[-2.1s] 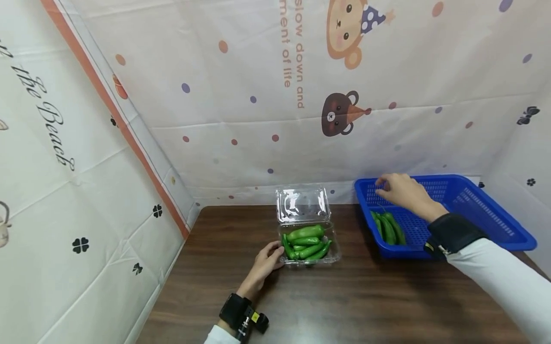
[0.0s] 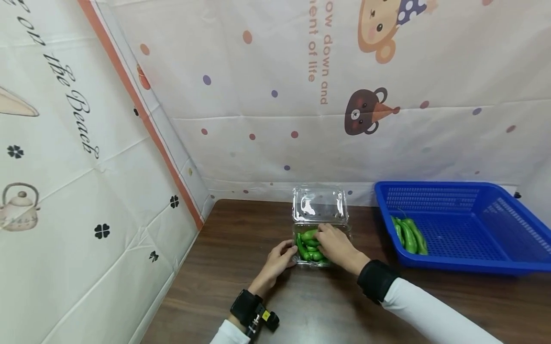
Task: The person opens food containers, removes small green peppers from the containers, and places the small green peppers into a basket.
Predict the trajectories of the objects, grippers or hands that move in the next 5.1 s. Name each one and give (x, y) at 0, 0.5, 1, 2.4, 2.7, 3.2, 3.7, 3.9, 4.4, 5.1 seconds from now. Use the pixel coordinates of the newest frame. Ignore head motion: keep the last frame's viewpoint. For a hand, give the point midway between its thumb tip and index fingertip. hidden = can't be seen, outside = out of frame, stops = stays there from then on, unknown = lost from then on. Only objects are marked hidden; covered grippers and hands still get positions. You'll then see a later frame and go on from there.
small thin green pepper: hidden (313, 237) (323, 212) (418, 189) (409, 212) (400, 226) stops
right hand: (320, 246) (320, 241) (325, 215) (422, 186) (411, 210) (402, 228) (401, 219) (400, 210) (391, 188) (355, 176)

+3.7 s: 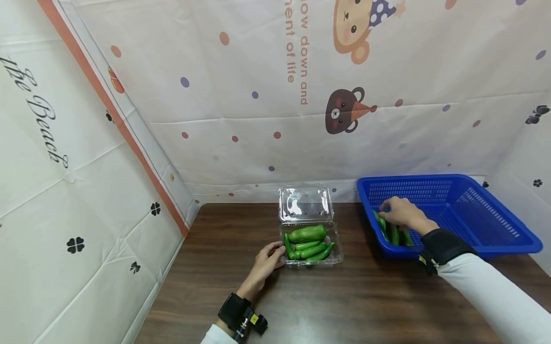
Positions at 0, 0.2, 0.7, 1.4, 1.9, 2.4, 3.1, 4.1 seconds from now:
large thick green pepper: (307, 233) (307, 233) (307, 233) (307, 233) (307, 233) (302, 234) (303, 236) (312, 203)
right hand: (383, 214) (381, 205) (372, 184) (338, 174) (311, 222) (305, 238) (304, 240) (316, 204)

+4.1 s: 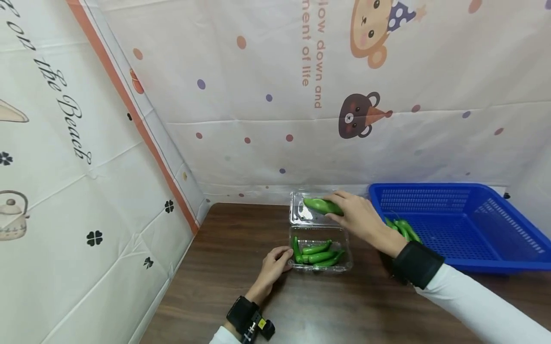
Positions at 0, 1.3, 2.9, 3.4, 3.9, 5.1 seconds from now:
large thick green pepper: (324, 206) (439, 173) hidden hidden (438, 236) (438, 236)
right hand: (327, 208) (443, 170) unknown

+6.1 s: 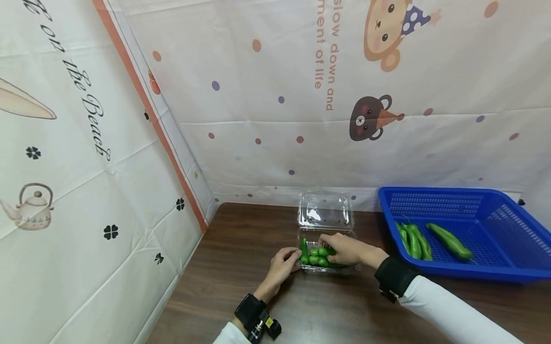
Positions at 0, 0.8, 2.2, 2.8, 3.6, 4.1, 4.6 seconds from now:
pair of small green peppers: (327, 258) (324, 257) (388, 174) (433, 185) (409, 230) (417, 239) (418, 240)
right hand: (325, 257) (319, 261) (387, 167) (437, 175) (409, 226) (414, 223) (414, 221)

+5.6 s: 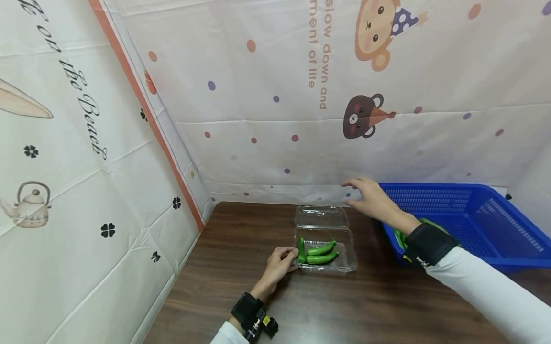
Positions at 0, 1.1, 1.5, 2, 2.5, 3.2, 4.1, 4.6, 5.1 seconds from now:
pair of curved green peppers: (321, 254) (319, 254) (318, 255) (319, 256) (319, 257) (324, 255) (318, 225) (323, 181) (351, 146)
right hand: (346, 194) (322, 253) (319, 257) (320, 258) (322, 261) (326, 258) (318, 229) (324, 183) (355, 145)

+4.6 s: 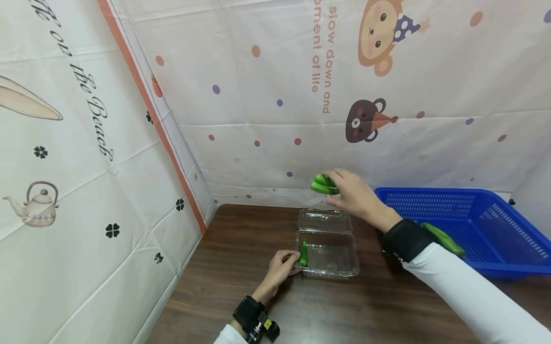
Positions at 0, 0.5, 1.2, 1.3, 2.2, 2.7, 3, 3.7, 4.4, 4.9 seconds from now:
pair of curved green peppers: (325, 184) (353, 149) (442, 145) (446, 149) (445, 188) (412, 219) (401, 224) (402, 229) (402, 232) (402, 234)
right hand: (327, 186) (357, 148) (448, 145) (453, 149) (453, 192) (418, 228) (409, 231) (408, 234) (358, 203) (312, 254)

